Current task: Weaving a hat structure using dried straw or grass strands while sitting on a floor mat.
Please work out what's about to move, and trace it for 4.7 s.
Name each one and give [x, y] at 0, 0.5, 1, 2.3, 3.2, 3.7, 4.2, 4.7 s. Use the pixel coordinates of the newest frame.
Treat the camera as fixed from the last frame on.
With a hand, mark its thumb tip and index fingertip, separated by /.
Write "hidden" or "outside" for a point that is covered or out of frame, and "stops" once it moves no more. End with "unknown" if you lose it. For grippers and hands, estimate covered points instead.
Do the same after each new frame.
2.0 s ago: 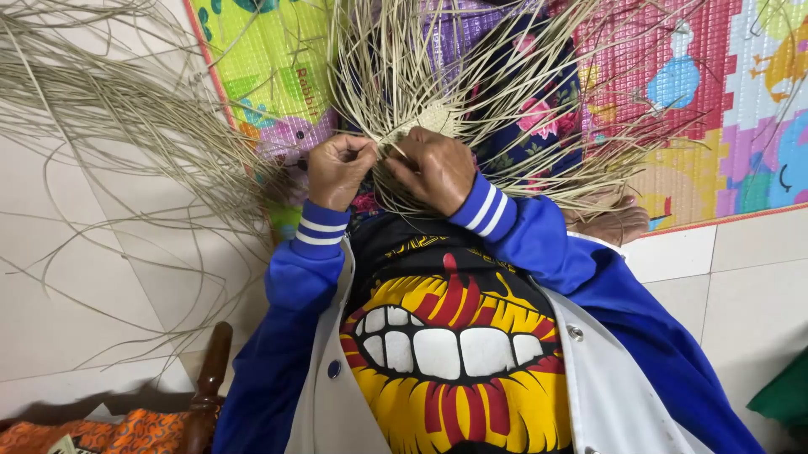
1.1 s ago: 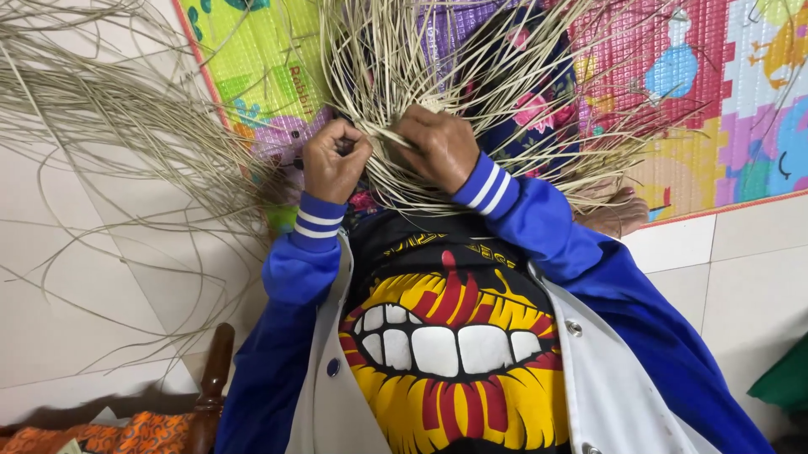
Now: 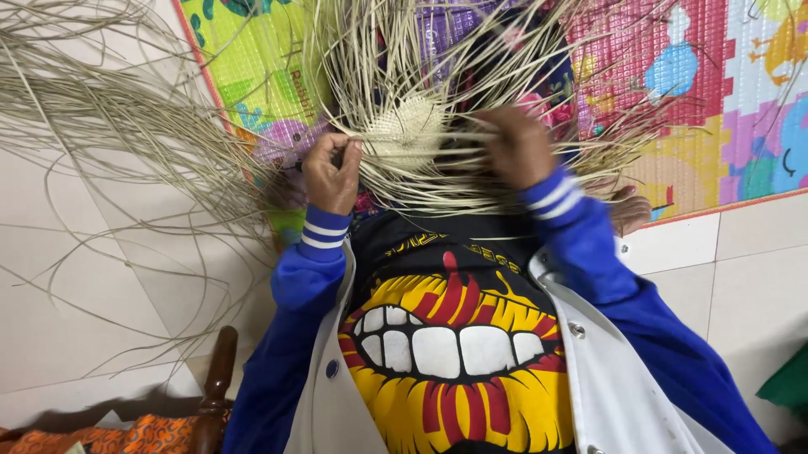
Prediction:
partly woven straw hat: [410, 130] [411, 127] [408, 131] [427, 97] [442, 114] [403, 106] [405, 115] [398, 118]
single long straw strand: hidden hidden hidden hidden hidden [265, 83] [317, 126] hidden
left hand: [354, 140]/[356, 145] [365, 138]/[359, 150] [342, 120]/[343, 134] [425, 188]/[422, 179] [341, 93]/[354, 76] [265, 87]/[263, 87] [377, 157]/[357, 142] [374, 157]/[365, 143]
right hand: [488, 138]/[475, 114] [490, 235]/[541, 150] [397, 192]/[398, 182] [430, 146]/[446, 173] [421, 172]/[432, 170] [406, 168]/[410, 160] [399, 169]/[410, 169] [402, 161]/[414, 162]

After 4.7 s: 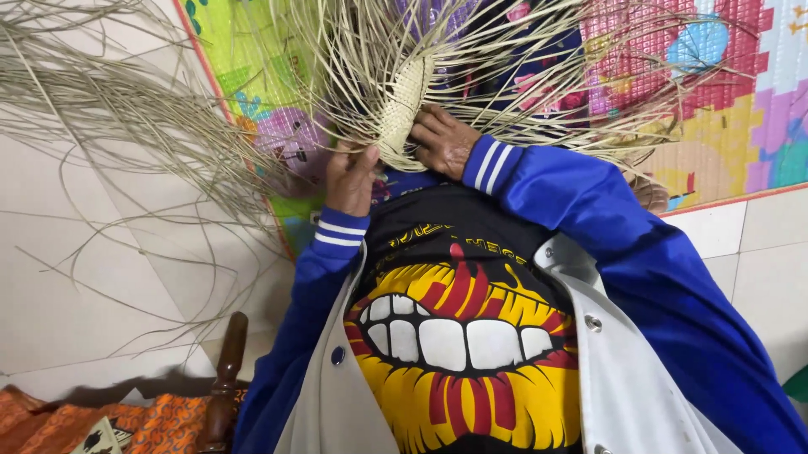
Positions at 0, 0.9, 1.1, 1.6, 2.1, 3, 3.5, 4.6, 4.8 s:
partly woven straw hat: [404, 103] [414, 98] [415, 98] [430, 91] [427, 86] [433, 81] [427, 85] [425, 92] [423, 99]
left hand: [379, 145]/[370, 131] [386, 137]/[372, 135] [380, 137]/[372, 136] [396, 139]/[391, 140] [389, 137]/[377, 133] [397, 133]/[380, 132] [387, 132]/[388, 138] [381, 134]/[377, 133] [391, 137]/[381, 135]
right hand: [409, 148]/[421, 149] [418, 183]/[422, 147] [417, 170]/[423, 141] [394, 130]/[393, 126] [375, 137]/[385, 129] [405, 122]/[410, 120] [405, 119]/[408, 118] [362, 154]/[364, 151] [324, 233]/[316, 224]

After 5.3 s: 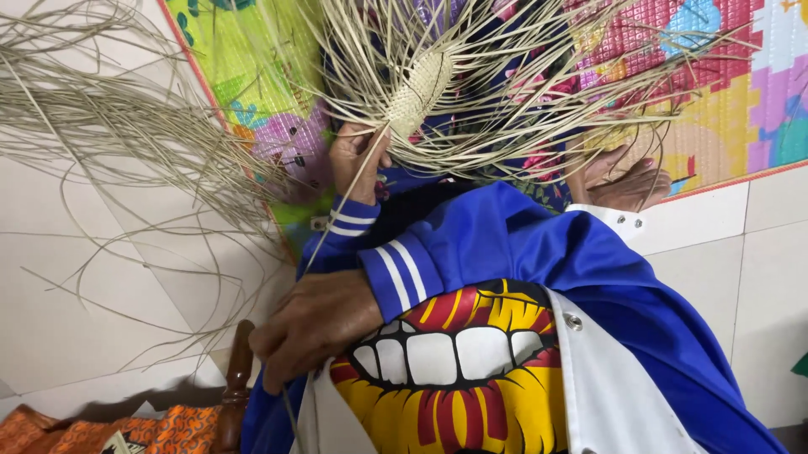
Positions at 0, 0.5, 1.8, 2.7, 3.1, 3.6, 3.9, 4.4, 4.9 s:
partly woven straw hat: [420, 92] [418, 79] [399, 89] stops
single long straw strand: [316, 248] [254, 258] hidden hidden hidden hidden hidden hidden hidden
left hand: [388, 135]/[380, 122] [380, 147]/[378, 133] [361, 140]/[355, 133] [338, 119]/[345, 117] [346, 131]/[349, 130] [358, 143]/[350, 135] [352, 143]/[351, 150] [353, 142]/[359, 134] [353, 145]/[350, 136]
right hand: [290, 377]/[273, 387] [402, 123]/[392, 119] [385, 114]/[379, 107] [373, 123]/[368, 116] [378, 119]/[374, 115] [380, 126]/[373, 120] [386, 127]/[376, 123] [383, 129]/[374, 123] [381, 129]/[368, 119]

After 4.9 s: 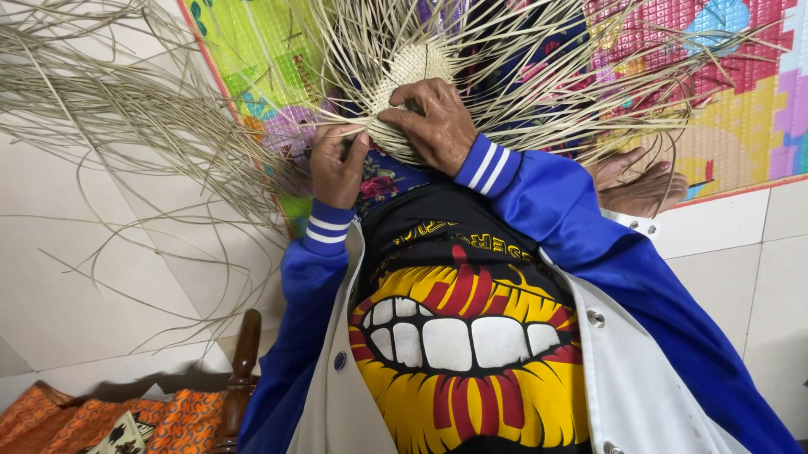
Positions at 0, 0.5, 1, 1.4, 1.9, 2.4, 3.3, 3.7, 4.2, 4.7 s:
left hand: [366, 138]/[363, 129] [361, 134]/[361, 137] [364, 135]/[366, 130] [361, 134]/[365, 138] [357, 138]/[359, 134] [361, 139]/[369, 141] [378, 139]/[380, 141] [370, 140]/[376, 147] [370, 145]/[380, 156] [376, 132]/[380, 129]
right hand: [395, 123]/[382, 113] [393, 126]/[382, 115] [394, 126]/[373, 116] [398, 128]/[377, 117] [400, 124]/[377, 116] [398, 128]/[371, 118] [382, 149]/[381, 138] [386, 135]/[391, 135] [362, 138]/[356, 131] [380, 142]/[384, 140]

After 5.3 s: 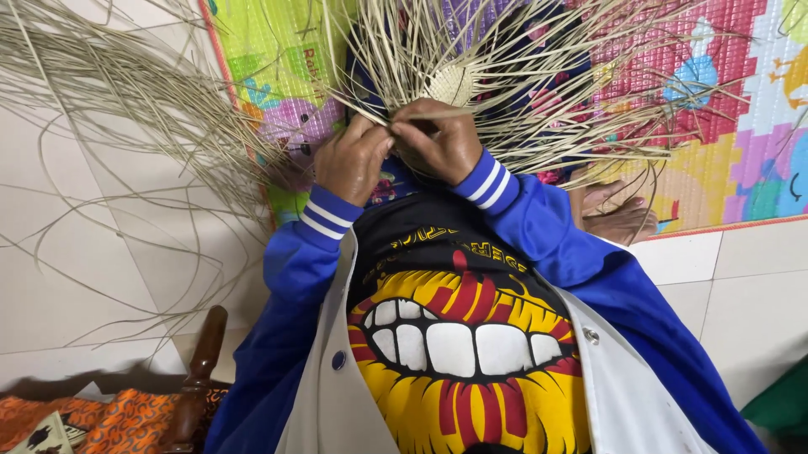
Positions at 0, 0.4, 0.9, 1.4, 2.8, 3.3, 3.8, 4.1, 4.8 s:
left hand: [387, 139]/[387, 139] [385, 135]/[394, 137] [387, 139]/[393, 141] [387, 142]/[392, 145] [389, 146]/[384, 158] [394, 143]/[393, 147] [391, 137]/[393, 138] [393, 143]/[396, 144] [399, 137]/[396, 136]
right hand: [392, 126]/[393, 121] [400, 154]/[402, 156] [403, 155]/[401, 155] [419, 150]/[425, 147] [361, 171]/[355, 162] [389, 132]/[388, 123] [401, 145]/[409, 138] [404, 151]/[410, 145] [416, 146]/[423, 135]

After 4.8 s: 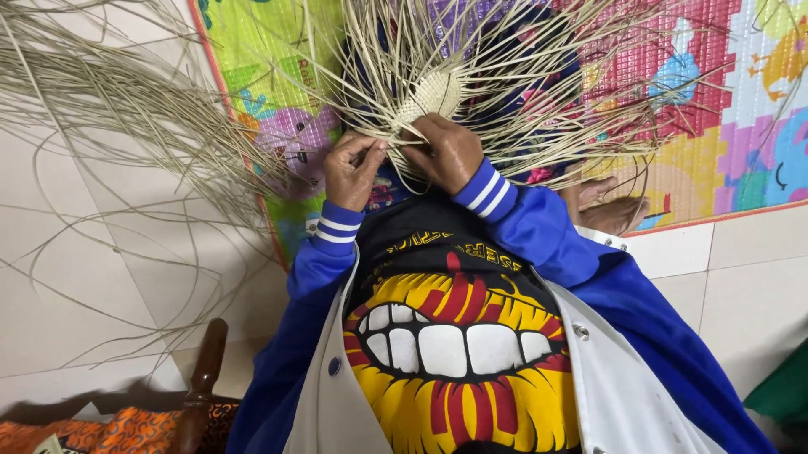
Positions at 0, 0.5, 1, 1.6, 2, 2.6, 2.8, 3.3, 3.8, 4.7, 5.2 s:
left hand: [385, 142]/[383, 141] [384, 138]/[382, 137] [381, 138]/[380, 142] [388, 138]/[387, 141] [387, 144]/[381, 143] [379, 151]/[372, 148] [379, 150]/[373, 145] [373, 154]/[371, 154] [374, 141]/[366, 141] [384, 138]/[384, 141] [393, 144]/[391, 149]
right hand: [403, 150]/[409, 139] [398, 156]/[401, 156] [393, 142]/[398, 158] [388, 143]/[397, 138] [358, 157]/[367, 151] [389, 138]/[389, 128] [390, 133]/[395, 128] [364, 137]/[368, 136] [401, 159]/[404, 155] [400, 163]/[399, 158] [417, 170]/[422, 164]

